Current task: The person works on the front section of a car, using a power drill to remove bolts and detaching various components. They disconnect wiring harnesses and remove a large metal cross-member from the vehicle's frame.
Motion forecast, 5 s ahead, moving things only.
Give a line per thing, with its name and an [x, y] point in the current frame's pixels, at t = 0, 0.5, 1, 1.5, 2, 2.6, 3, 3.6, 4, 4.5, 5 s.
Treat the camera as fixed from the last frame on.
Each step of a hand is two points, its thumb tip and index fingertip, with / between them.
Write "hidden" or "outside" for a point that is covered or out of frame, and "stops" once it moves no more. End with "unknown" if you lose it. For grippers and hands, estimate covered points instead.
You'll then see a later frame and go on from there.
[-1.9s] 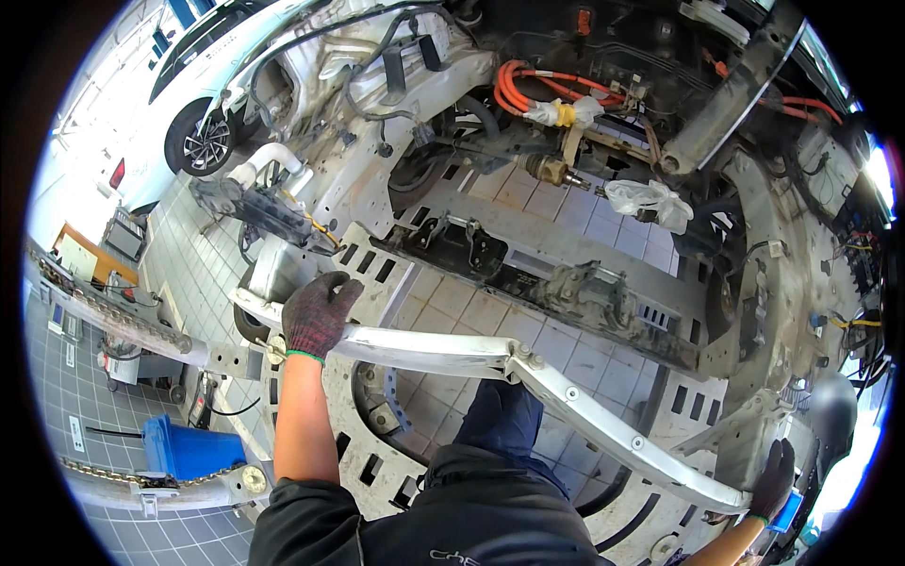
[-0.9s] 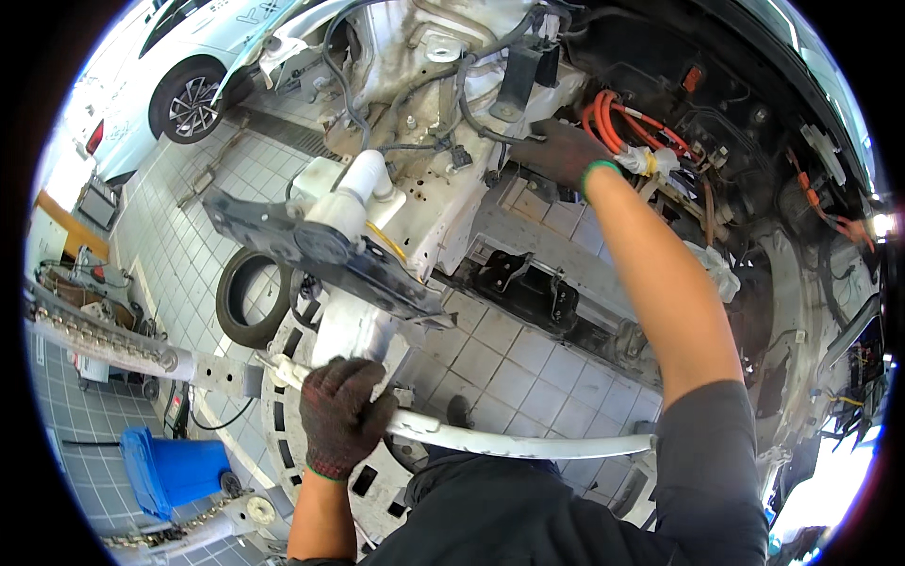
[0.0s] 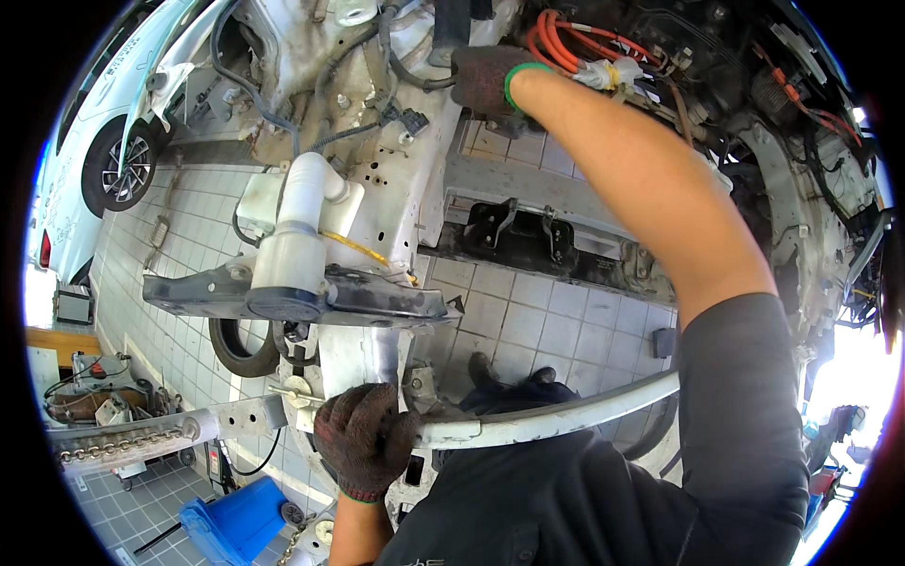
left hand: [411, 415]/[392, 393] [413, 412]/[389, 391] [412, 415]/[392, 397] [407, 412]/[390, 397] [405, 410]/[387, 396] [404, 408]/[390, 398] [402, 409]/[386, 398] [400, 408]/[387, 398] [393, 404]/[379, 393] [538, 385]/[524, 356] [594, 362]/[582, 335]
right hand: [477, 95]/[476, 84] [414, 20]/[420, 19] [456, 1]/outside [430, 21]/outside [437, 18]/outside [447, 50]/[482, 26] [391, 22]/[410, 26] outside/[475, 3] [583, 110]/[588, 104] [731, 366]/[728, 343] [796, 402]/[806, 388]

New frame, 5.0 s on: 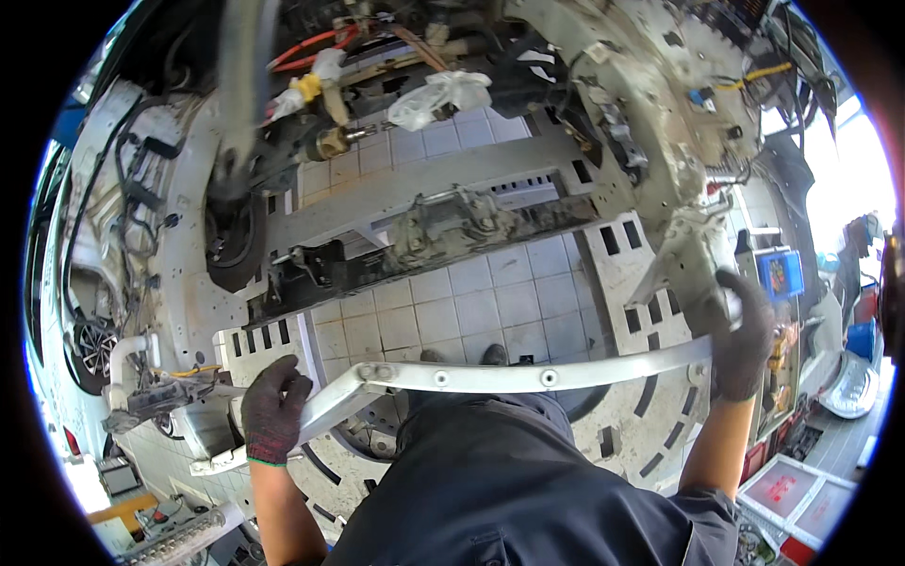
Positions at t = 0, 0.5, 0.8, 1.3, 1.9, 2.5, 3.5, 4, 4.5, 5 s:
left hand: [304, 383]/[292, 362] [247, 404]/[246, 410] [253, 399]/[257, 420] [256, 403]/[256, 407] [178, 364]/[171, 356] [175, 362]/[172, 363] [161, 365]/[154, 356] [278, 403]/[270, 398] stops
right hand: [713, 305]/[723, 274] [741, 272]/[739, 250] [722, 264]/[731, 246] [716, 264]/[725, 234] [719, 261]/[729, 246] [732, 261]/[735, 242] [733, 262]/[738, 241] [715, 259]/[728, 242] stops

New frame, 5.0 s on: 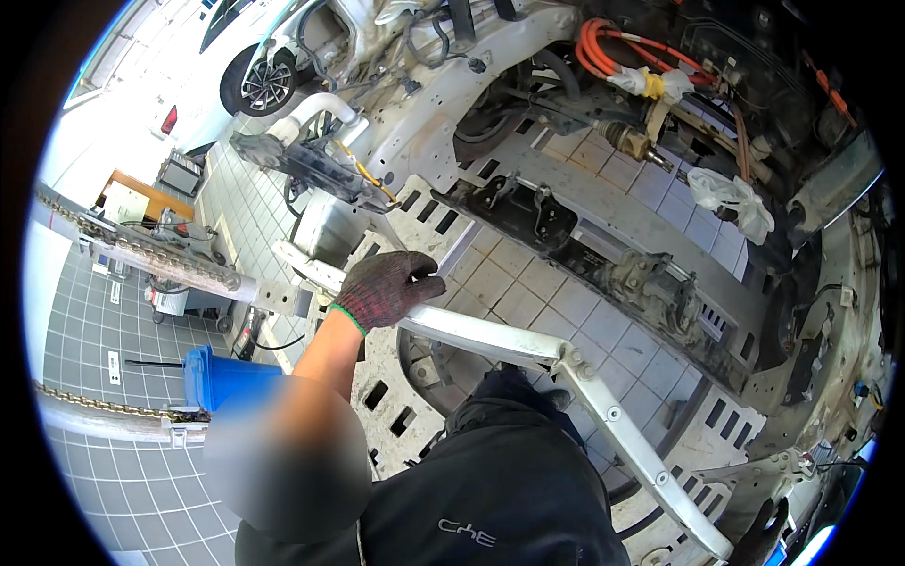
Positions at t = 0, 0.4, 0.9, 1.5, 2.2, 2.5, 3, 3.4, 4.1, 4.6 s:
left hand: [442, 288]/[431, 275] [439, 288]/[429, 272] [440, 289]/[429, 278] [441, 290]/[430, 280] [429, 290]/[422, 282] [422, 281]/[420, 275] [425, 283]/[419, 279] [415, 277]/[414, 277] [413, 296]/[423, 294] [438, 294]/[431, 292]
right hand: [769, 501]/[781, 500] [769, 501]/[781, 500] [767, 505]/[780, 501] [768, 502]/[778, 503] [767, 509]/[776, 500] [767, 512]/[775, 513] [765, 511]/[757, 525] [767, 511]/[759, 523] [767, 522]/[766, 520] [774, 518]/[777, 514]

